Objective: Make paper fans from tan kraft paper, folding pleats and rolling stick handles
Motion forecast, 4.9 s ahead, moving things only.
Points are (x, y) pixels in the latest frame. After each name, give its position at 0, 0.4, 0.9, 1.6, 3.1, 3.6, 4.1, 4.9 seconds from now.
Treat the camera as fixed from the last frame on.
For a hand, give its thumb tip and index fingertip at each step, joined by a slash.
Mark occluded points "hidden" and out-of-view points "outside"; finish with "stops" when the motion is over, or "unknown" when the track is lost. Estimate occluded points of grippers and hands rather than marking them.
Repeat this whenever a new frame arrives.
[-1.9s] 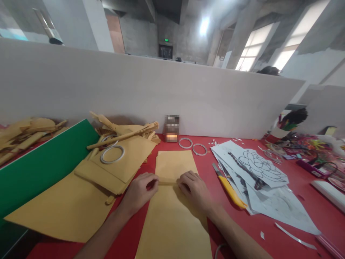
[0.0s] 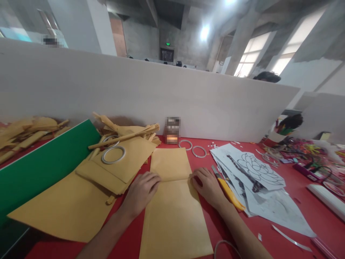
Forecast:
tan kraft paper sheet: (174, 201) (175, 201) (174, 198) (173, 209) (164, 224) (162, 220) (161, 214) (169, 206)
left hand: (158, 182)/(163, 182) (162, 190)/(170, 179) (161, 192)/(170, 181) (157, 183)/(155, 164) (155, 176)/(157, 178) (153, 175)/(155, 177) (151, 172)/(152, 175) (150, 170)/(151, 170)
right hand: (194, 179)/(192, 180) (187, 182)/(181, 181) unknown

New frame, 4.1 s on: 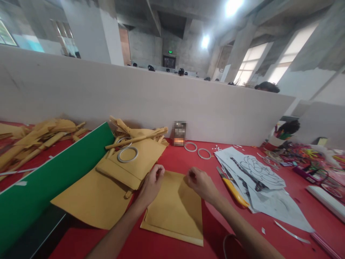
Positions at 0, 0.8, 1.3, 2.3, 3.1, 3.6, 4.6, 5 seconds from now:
tan kraft paper sheet: (174, 206) (181, 200) (184, 206) (186, 208) (187, 205) (185, 210) (178, 205) (182, 202)
left hand: (164, 170)/(164, 172) (163, 168)/(163, 168) (170, 175)/(171, 177) (192, 171)/(190, 176) (185, 173)/(184, 177) (185, 175)/(186, 179) (182, 174)/(182, 177) (175, 170)/(175, 173)
right hand: (189, 178)/(189, 178) (198, 174)/(201, 181) (195, 174)/(195, 179) (192, 171)/(192, 175) (194, 170)/(193, 173) (192, 177)/(191, 178) (192, 173)/(192, 177) (196, 171)/(196, 175)

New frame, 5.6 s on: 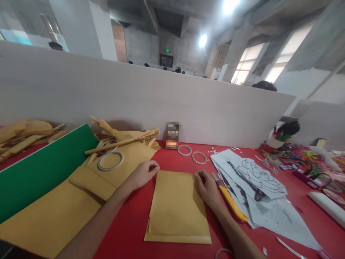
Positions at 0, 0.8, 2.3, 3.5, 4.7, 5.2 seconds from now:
tan kraft paper sheet: (177, 206) (184, 189) (179, 201) (172, 178) (163, 177) (162, 172)
left hand: (161, 170)/(161, 171) (162, 193)/(175, 171) (171, 173)/(169, 157) (166, 158)/(166, 160) (157, 149)/(156, 151) (148, 145)/(147, 146)
right hand: (196, 174)/(196, 179) (205, 168)/(204, 171) (198, 174)/(199, 164) (187, 157)/(184, 154) (186, 161)/(183, 164) (197, 155)/(195, 157)

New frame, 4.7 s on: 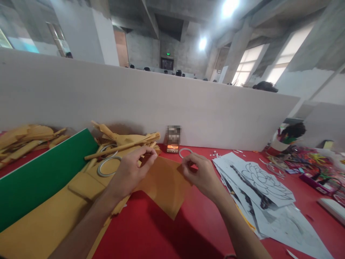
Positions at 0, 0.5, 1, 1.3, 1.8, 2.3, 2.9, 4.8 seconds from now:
tan kraft paper sheet: (163, 184) (162, 178) (171, 199) (176, 203) (171, 191) (173, 198) (174, 206) (178, 190)
left hand: (157, 155)/(156, 157) (149, 150)/(147, 152) (161, 167)/(162, 171) (159, 168)/(159, 170) (162, 163)/(163, 160) (167, 166)/(172, 173) (168, 170)/(175, 169) (144, 169)/(146, 160)
right hand: (187, 167)/(185, 170) (199, 160)/(197, 162) (172, 171)/(171, 179) (173, 172)/(172, 179) (181, 165)/(179, 172) (182, 166)/(183, 176) (182, 168)/(183, 176) (217, 161)/(214, 154)

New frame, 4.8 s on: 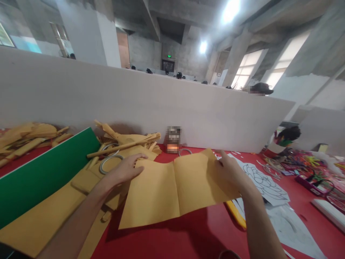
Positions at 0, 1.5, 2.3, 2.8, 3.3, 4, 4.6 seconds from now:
tan kraft paper sheet: (177, 189) (171, 204) (163, 209) (153, 216) (143, 220) (163, 206) (174, 205)
tan kraft paper half sheet: hidden hidden hidden (208, 198) (208, 198) (195, 227) (195, 227)
right hand: (215, 161)/(212, 154) (178, 183)/(175, 171) (179, 183)/(175, 171) (179, 183)/(176, 171) (179, 183)/(176, 171) (183, 157)/(177, 158) (175, 131)/(178, 133)

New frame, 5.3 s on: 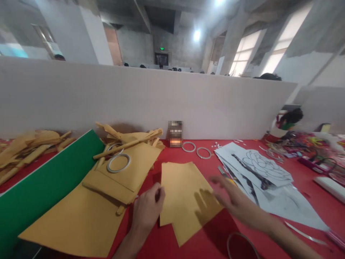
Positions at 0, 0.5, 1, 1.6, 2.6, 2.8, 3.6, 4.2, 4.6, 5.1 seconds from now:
tan kraft paper sheet: (181, 193) (174, 181) (177, 181) (178, 185) (186, 186) (186, 186) (184, 186) (185, 189) (185, 187) (191, 179)
tan kraft paper half sheet: (191, 227) (194, 215) (163, 238) (166, 233) stops
thin brownish tape ring: (243, 248) (231, 234) (220, 219) (249, 221) stops
left hand: (161, 189)/(160, 198) (157, 181)/(156, 187) (159, 181)/(158, 186) (163, 183)/(162, 186) (171, 175)/(171, 169) (174, 173)/(171, 162) (167, 172)/(167, 161) (166, 168)/(167, 166) (164, 166)/(166, 165) (181, 195)/(181, 176)
right hand: (214, 194)/(208, 179) (221, 208)/(214, 193) (190, 229)/(185, 210) (220, 225)/(213, 204) (202, 195)/(192, 182) (202, 194)/(192, 181) (203, 194)/(190, 185) (193, 208)/(187, 189) (194, 205)/(186, 198) (198, 194)/(197, 199)

